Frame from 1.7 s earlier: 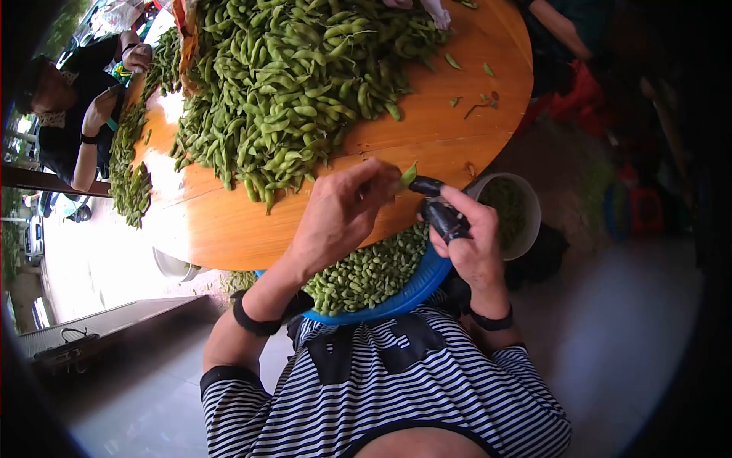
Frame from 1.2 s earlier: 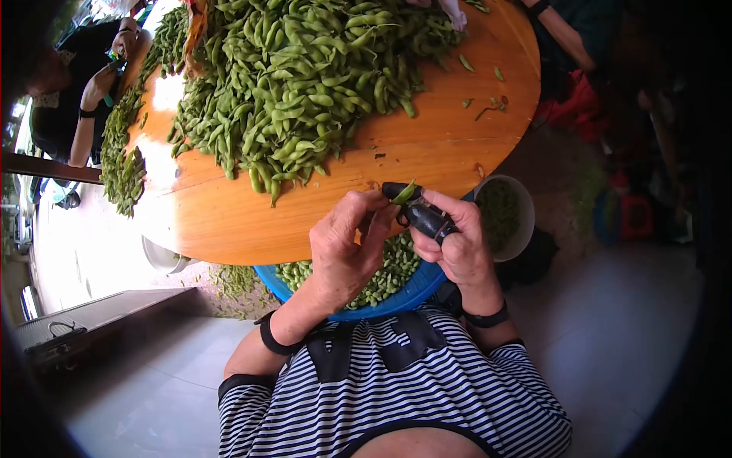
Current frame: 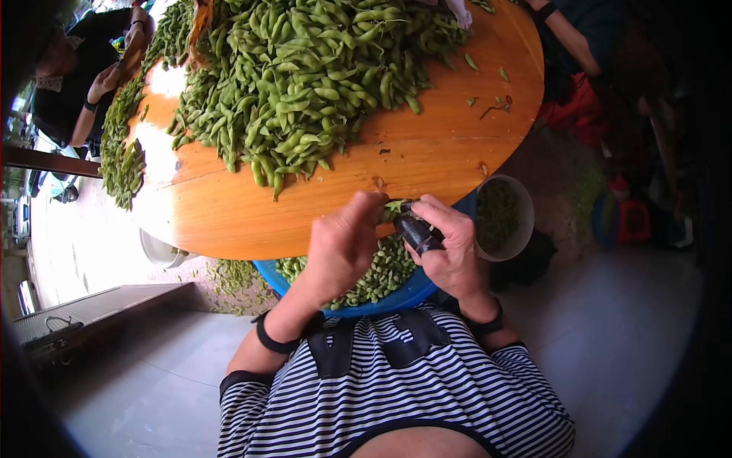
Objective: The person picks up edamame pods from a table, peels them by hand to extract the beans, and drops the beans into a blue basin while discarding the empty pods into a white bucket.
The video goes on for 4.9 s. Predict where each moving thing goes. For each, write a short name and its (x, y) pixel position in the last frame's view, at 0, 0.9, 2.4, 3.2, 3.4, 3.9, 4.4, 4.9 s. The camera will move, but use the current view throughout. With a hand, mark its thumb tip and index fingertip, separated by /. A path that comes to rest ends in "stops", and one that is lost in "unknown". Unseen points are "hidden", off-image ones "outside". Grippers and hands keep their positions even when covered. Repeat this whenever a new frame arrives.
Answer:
green edamame pod: hidden hidden hidden (371, 221) (371, 221) (371, 221) (379, 207) (381, 209)
left hand: (379, 219)/(380, 199) (376, 224)/(391, 208) (337, 143)/(318, 74) (298, 145)/(316, 128) (335, 164)/(350, 151) (348, 172)/(353, 167) (367, 201)/(373, 209) (384, 219)/(372, 212)
right hand: (421, 237)/(409, 215) (415, 247)/(404, 223) (469, 207)/(458, 182) (461, 221)/(450, 192) (450, 219)/(439, 192) (427, 214)/(415, 188) (418, 218)/(392, 205) (412, 224)/(398, 197)

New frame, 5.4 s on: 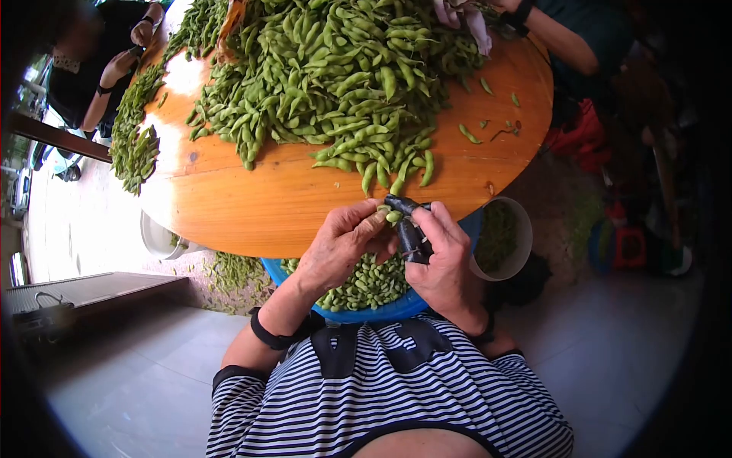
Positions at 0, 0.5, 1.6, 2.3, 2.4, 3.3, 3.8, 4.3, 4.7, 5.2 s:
green edamame pod: (391, 215) (397, 219) (403, 221) (406, 224) (405, 223) (402, 230) (486, 222) hidden hidden hidden
green edamame pod: (398, 182) (398, 182) (398, 182) (398, 182) (398, 182) (398, 182) (398, 182) (404, 178) (399, 185) (411, 196)
left hand: (385, 211)/(403, 219) (395, 228)/(415, 217) (394, 223)/(390, 227) (397, 221)/(400, 235) (395, 220)/(397, 232) (395, 232)/(392, 217) (403, 258)/(412, 234) (386, 198)/(387, 184) (389, 201)/(390, 202) (391, 214)/(391, 207)
right hand: (413, 243)/(409, 209) (415, 239)/(415, 207) (432, 246)/(416, 233) (429, 252)/(414, 241) (424, 251)/(412, 237) (427, 254)/(422, 229) (499, 247)/(499, 226) (479, 235)/(471, 208) (444, 218)/(421, 204) (433, 224)/(414, 199)

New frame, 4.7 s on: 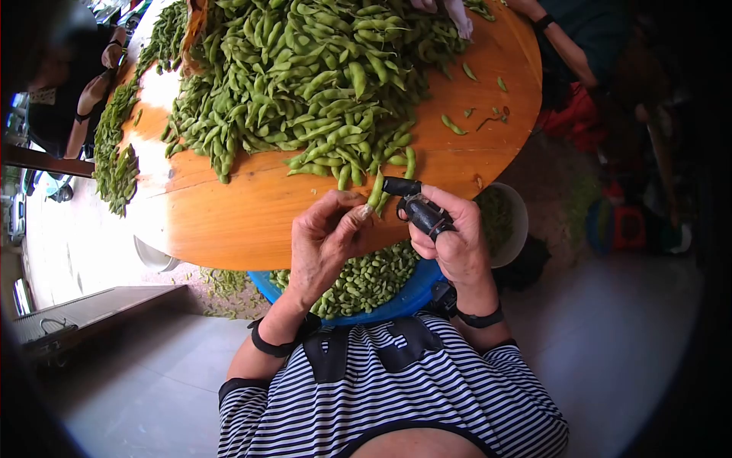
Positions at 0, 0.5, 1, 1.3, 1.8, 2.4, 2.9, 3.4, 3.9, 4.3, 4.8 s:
green edamame pod: (375, 191) (390, 201) (397, 231) (394, 227) (385, 209) (380, 221) (388, 221) (388, 234) hidden hidden hidden
left hand: (367, 208)/(368, 209) (371, 221)/(370, 213) (376, 233)/(380, 234) (403, 229)/(387, 210) (381, 216)/(398, 203) (373, 221)/(400, 205) (382, 223)/(397, 229) (380, 234)/(396, 240) (401, 265)/(404, 259) (398, 227)/(411, 223) (422, 233)/(428, 223)
right hand: (426, 222)/(401, 210) (415, 230)/(393, 204) (432, 241)/(407, 235) (419, 252)/(409, 223) (402, 248)/(403, 216) (401, 255)/(403, 222) (415, 242)/(402, 230) (413, 253)/(406, 241) (527, 255)/(525, 234) (435, 274)/(410, 240) (431, 283)/(402, 244)

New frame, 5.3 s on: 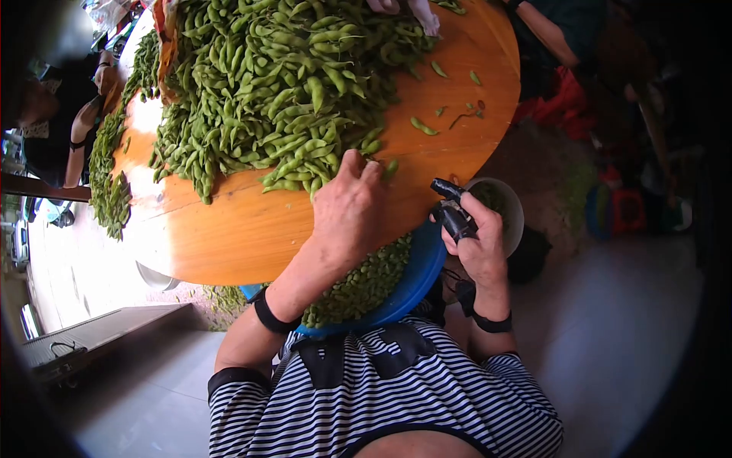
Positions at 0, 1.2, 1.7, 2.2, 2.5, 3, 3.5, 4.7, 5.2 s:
curved green edamame pod: (390, 169) (372, 226) (355, 216) (350, 212) (344, 217) (349, 219) (433, 222) hidden hidden
small green edamame pod: hidden hidden hidden hidden hidden hidden hidden (379, 200) (373, 224)
left hand: (382, 183)/(378, 174) (372, 234)/(365, 225) (353, 219)/(367, 205) (340, 216)/(355, 206) (336, 218)/(350, 223) (338, 225)/(353, 221) (364, 264)/(382, 252) (368, 213)/(369, 212) (366, 231)/(370, 235)
right hand: (452, 222)/(437, 202) (399, 255)/(394, 240) (376, 249)/(376, 229) (371, 242)/(367, 220) (365, 242)/(361, 219) (381, 236)/(360, 234) (470, 239)/(446, 232) (427, 201)/(412, 157) (412, 243)/(389, 240)

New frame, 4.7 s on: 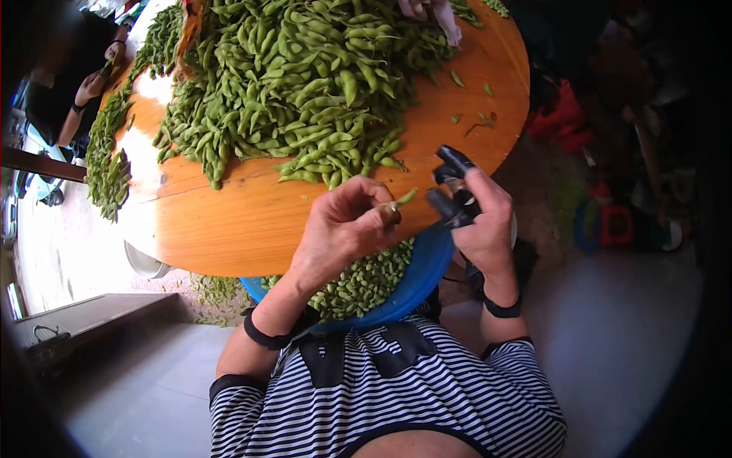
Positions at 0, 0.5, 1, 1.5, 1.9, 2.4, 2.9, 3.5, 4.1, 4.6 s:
small green edamame pod: (405, 197) (395, 220) (397, 223) (387, 235) (392, 221) (417, 231) (407, 230) (404, 250) (381, 263) (401, 264)
left hand: (394, 209)/(394, 208) (389, 227)/(392, 231) (388, 229)/(386, 223) (383, 241)/(374, 245) (379, 223)/(383, 230) (387, 245)/(392, 234) (401, 245)/(399, 247) (393, 249)/(389, 260) (372, 287)/(375, 282) (382, 249)/(391, 272)
right hand: (448, 202)/(440, 159) (431, 241)/(410, 237) (419, 242)/(406, 232) (404, 261)/(394, 236) (411, 234)/(398, 236) (447, 244)/(428, 229) (434, 260)/(410, 252) (423, 275)/(418, 248) (407, 280)/(393, 252) (426, 259)/(407, 235)

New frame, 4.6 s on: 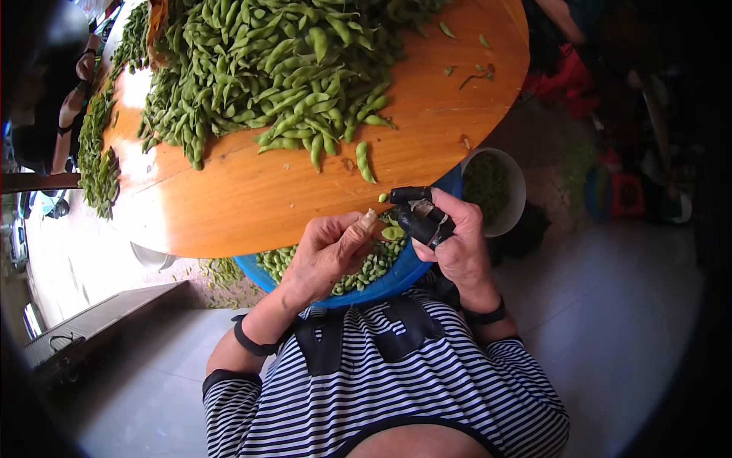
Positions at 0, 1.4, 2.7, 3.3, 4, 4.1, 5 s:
long green edamame pod: (364, 161) (364, 161) (388, 186) (392, 202) (377, 188) (382, 188) (480, 172)
left hand: (370, 216)/(384, 241) (367, 220)/(380, 205) (371, 197)/(370, 187) (380, 191)/(386, 198) (362, 193)/(365, 169) (375, 202)/(374, 178) (366, 195)/(372, 168)
right hand: (422, 226)/(399, 198) (516, 177)/(509, 153) (421, 216)/(418, 198) (426, 207)/(410, 209) (397, 211)/(398, 191) (402, 212)/(403, 194) (509, 191)/(495, 173)

